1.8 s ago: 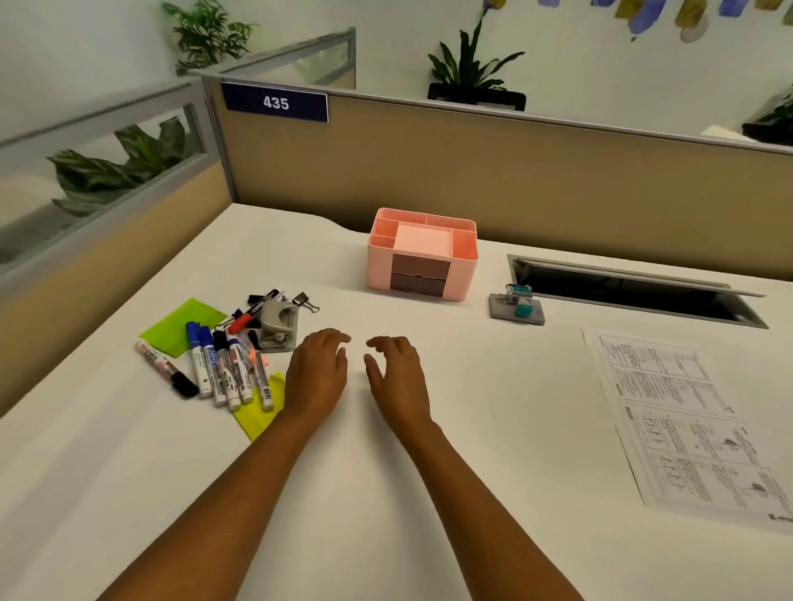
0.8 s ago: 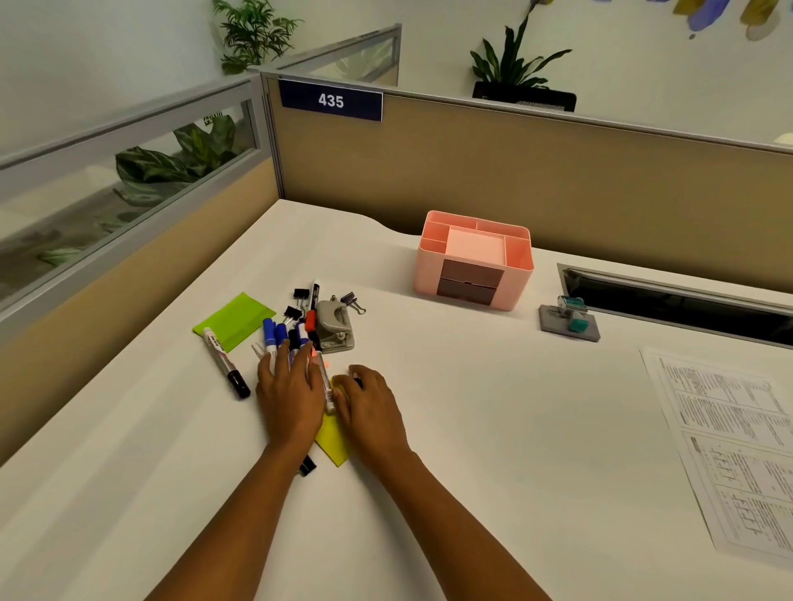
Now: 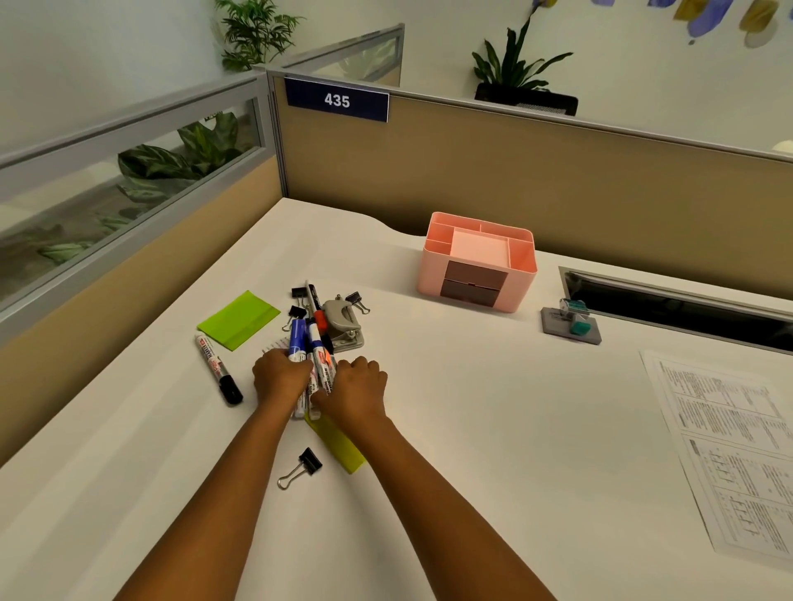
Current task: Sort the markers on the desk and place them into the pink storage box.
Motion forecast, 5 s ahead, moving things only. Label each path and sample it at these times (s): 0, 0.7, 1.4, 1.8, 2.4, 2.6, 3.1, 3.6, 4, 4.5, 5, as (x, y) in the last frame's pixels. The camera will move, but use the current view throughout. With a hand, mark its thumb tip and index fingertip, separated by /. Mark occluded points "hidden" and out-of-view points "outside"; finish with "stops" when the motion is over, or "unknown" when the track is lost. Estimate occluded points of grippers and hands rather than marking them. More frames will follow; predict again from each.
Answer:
bunch of blue and black capped markers: (309, 349) (357, 332) (335, 315) (325, 342) (309, 343) (349, 300) (353, 288) (451, 208) (442, 230) (429, 216) (435, 222)
white marker with black cap: (218, 369) (218, 369) (218, 369) (218, 369) (218, 369) (218, 369) (218, 369) (218, 369) (218, 369) (218, 369) (203, 344)
white marker with black cap: (311, 390) (335, 387) (335, 387) (335, 387) (335, 387) (335, 387) (335, 387) (335, 387) (335, 387) (335, 387) (327, 345)
left hand: (307, 359)/(295, 356) (317, 355)/(287, 350) (347, 290)/(364, 312) (356, 326)/(364, 316) (343, 323)/(367, 323) (334, 275)/(363, 288) (316, 271)/(327, 276) (325, 276)/(336, 278) (325, 280)/(337, 280) (308, 287)/(313, 291) (252, 336)/(251, 320)
right hand: (317, 387)/(340, 370) (362, 366)/(373, 361) (338, 339)/(357, 307) (328, 269)/(348, 232) (335, 300)/(330, 295) (367, 266)/(367, 262) (362, 267)/(364, 263) (455, 189)/(462, 183) (439, 223)/(445, 215) (434, 212)/(438, 209) (322, 347)/(341, 333)

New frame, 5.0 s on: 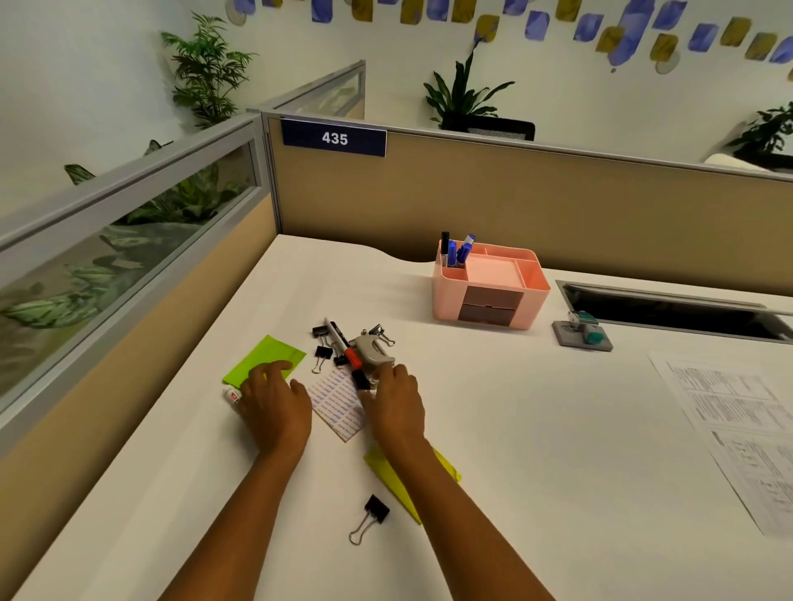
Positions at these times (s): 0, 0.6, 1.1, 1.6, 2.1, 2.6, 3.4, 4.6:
white marker with black cap: (233, 398) (269, 380) (320, 383) (304, 365) (308, 347) (299, 337) (310, 319) (365, 342)
white marker with black cap: (363, 383) (373, 372) (313, 388) (304, 381) (305, 365) (296, 356) (308, 333) (350, 355)
marker with red cap: (343, 344) (343, 344) (343, 344) (336, 338) hidden hidden (386, 371) (385, 348)
left hand: (290, 383)/(286, 366) (268, 399)/(263, 395) (332, 357)/(343, 361) (311, 347)/(312, 347) (313, 325)/(318, 320) (302, 317)/(312, 310) (306, 294)/(324, 289) (380, 330)/(390, 329)
right hand: (364, 386)/(378, 370) (372, 388)/(375, 375) (325, 372)/(322, 369) (347, 357)/(346, 335) (339, 348)/(335, 327) (330, 365)/(330, 343) (334, 333)/(337, 337) (371, 305)/(367, 284)

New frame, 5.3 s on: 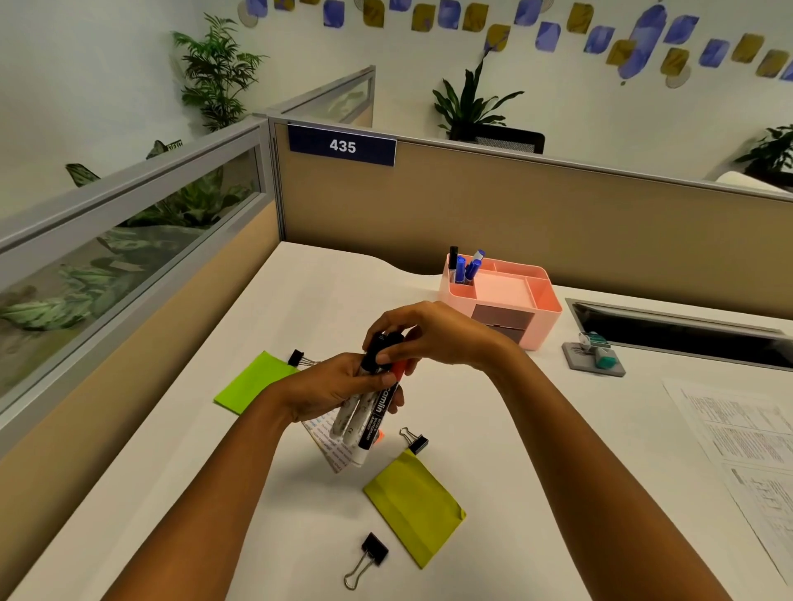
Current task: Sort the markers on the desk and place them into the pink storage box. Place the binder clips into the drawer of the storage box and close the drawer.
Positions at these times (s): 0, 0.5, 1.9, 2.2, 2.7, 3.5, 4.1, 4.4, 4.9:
white marker with black cap: (364, 394) (477, 242) (476, 284) stops
white marker with black cap: (353, 394) (470, 236) (466, 285) stops
marker with red cap: (377, 413) (473, 261) (493, 265) (476, 254) (454, 276) stops
black binder clip: (415, 441) (415, 441) (415, 441) (415, 441) (415, 441) (412, 429) (418, 406) (369, 366) (338, 356)
black binder clip: hidden (344, 377) (344, 377) (344, 377) (344, 377) (348, 376) (346, 363) (351, 371) (333, 359)
left hand: (392, 374)/(406, 383) (349, 343)/(350, 325) (338, 358)/(343, 345) (337, 360)/(344, 346) (338, 362)/(345, 348) (350, 376)/(344, 368) (354, 360)/(349, 358) (356, 362)/(362, 360) (336, 346)/(345, 341)
right hand: (377, 352)/(366, 339) (497, 233)/(491, 212) (500, 226)/(500, 221) (482, 213)/(484, 209) (472, 249)/(466, 249) (402, 425)/(412, 413) (414, 397)/(416, 392) (372, 355)/(371, 347) (392, 338)/(384, 323)

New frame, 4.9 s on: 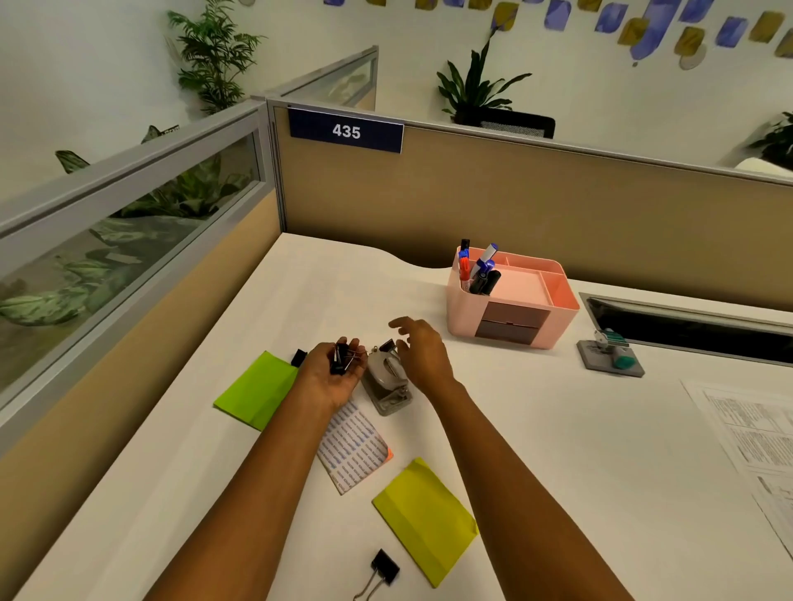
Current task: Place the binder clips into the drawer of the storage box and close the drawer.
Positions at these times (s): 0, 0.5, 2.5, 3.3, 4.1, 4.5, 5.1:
black binder clip: (344, 358) (355, 346) (500, 343) (525, 293) (513, 321) hidden hidden
black binder clip: (388, 346) (408, 342) (500, 349) (525, 293) (516, 323) hidden hidden
black binder clip: (338, 362) (349, 350) (497, 337) (525, 293) (511, 320) hidden hidden
upper translucent drawer: (515, 315) (515, 315) (515, 315) (519, 331) (514, 332) (501, 314) (515, 315)
left hand: (341, 346)/(351, 342) (353, 332)/(362, 329) (487, 296)/(497, 300) (503, 340)/(506, 317) (494, 338)/(494, 311) (466, 342)/(467, 322) (375, 344)/(384, 334)
right hand: (400, 338)/(392, 321) (406, 342)/(404, 334) (480, 336)/(450, 333) (514, 295)/(515, 294) (506, 342)/(514, 296) (516, 309)/(522, 288) (488, 346)/(495, 327)

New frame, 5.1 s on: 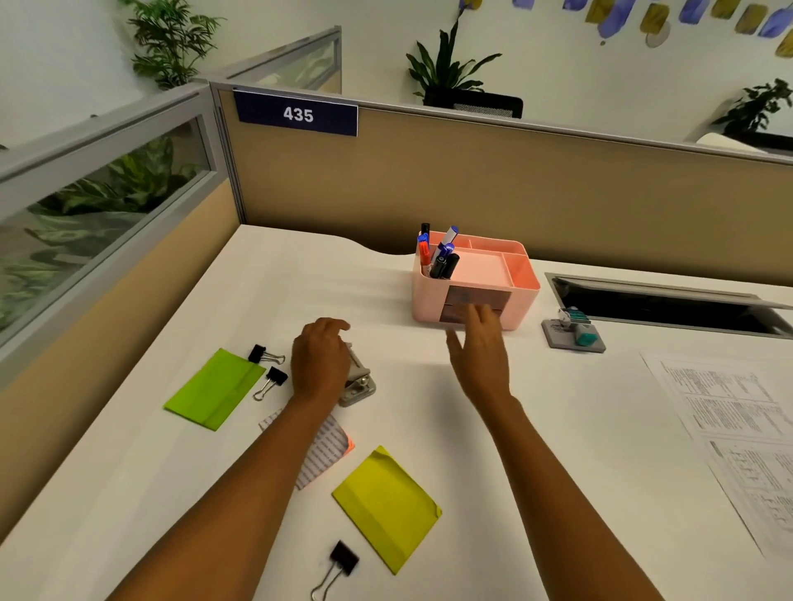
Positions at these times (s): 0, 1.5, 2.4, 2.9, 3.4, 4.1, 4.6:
black binder clip: (338, 565) (354, 532) (321, 393) (254, 382) (243, 358) (374, 358) (462, 358)
black binder clip: (273, 380) (281, 390) (298, 377) (239, 375) (232, 349) (369, 356) (460, 360)
black binder clip: (263, 354) (263, 354) (263, 354) (263, 354) (269, 355) (381, 354) (465, 354)
left hand: (334, 334)/(344, 324) (286, 397)/(278, 386) (296, 375)/(305, 370) (238, 363)/(245, 351) (225, 332)/(238, 324) (340, 303)/(370, 310) (440, 291)/(437, 280)
right hand: (449, 330)/(455, 311) (327, 562)/(325, 542) (317, 390)/(326, 384) (288, 341)/(286, 332) (268, 354)/(265, 348) (348, 344)/(369, 337) (458, 337)/(452, 328)

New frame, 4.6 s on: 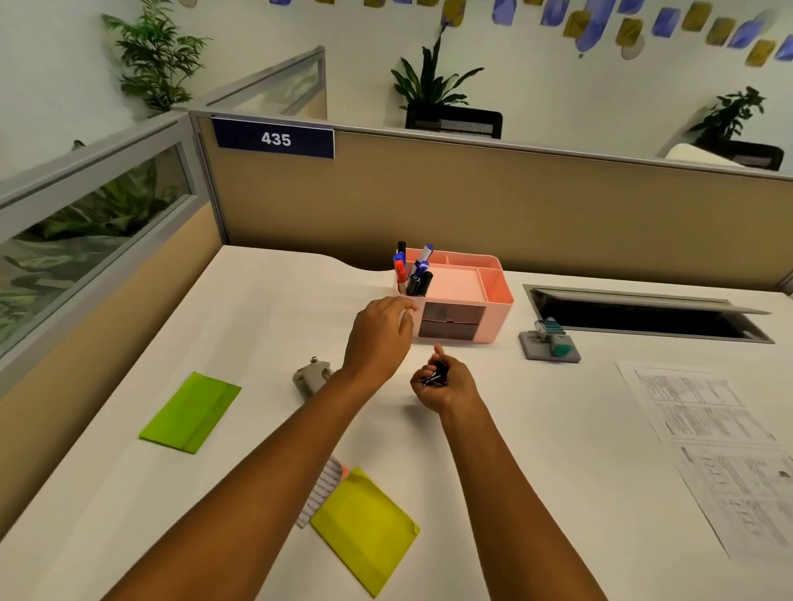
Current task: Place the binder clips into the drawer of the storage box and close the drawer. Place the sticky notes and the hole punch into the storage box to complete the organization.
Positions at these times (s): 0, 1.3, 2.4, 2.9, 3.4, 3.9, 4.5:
black binder clip: (437, 374) (454, 371) (464, 325) (450, 331) (447, 327) hidden hidden
black binder clip: (435, 377) (452, 373) (462, 325) (449, 332) (445, 327) hidden hidden
black binder clip: (440, 371) (456, 367) (467, 324) (451, 329) (450, 327) hidden hidden
lower translucent drawer: (447, 331) (447, 331) (447, 331) (452, 353) (447, 342) (446, 330) (448, 334)
left hand: (411, 311)/(409, 300) (440, 318)/(450, 284) (438, 321)/(449, 286) (437, 317)/(452, 289) (437, 320)/(446, 287) (438, 321)/(447, 287) (348, 389)/(370, 369)
right hand: (433, 354)/(427, 345) (443, 358)/(451, 362) (468, 303)/(460, 309) (457, 311)/(482, 290) (458, 328)/(463, 290) (459, 324)/(466, 291) (402, 425)/(414, 393)

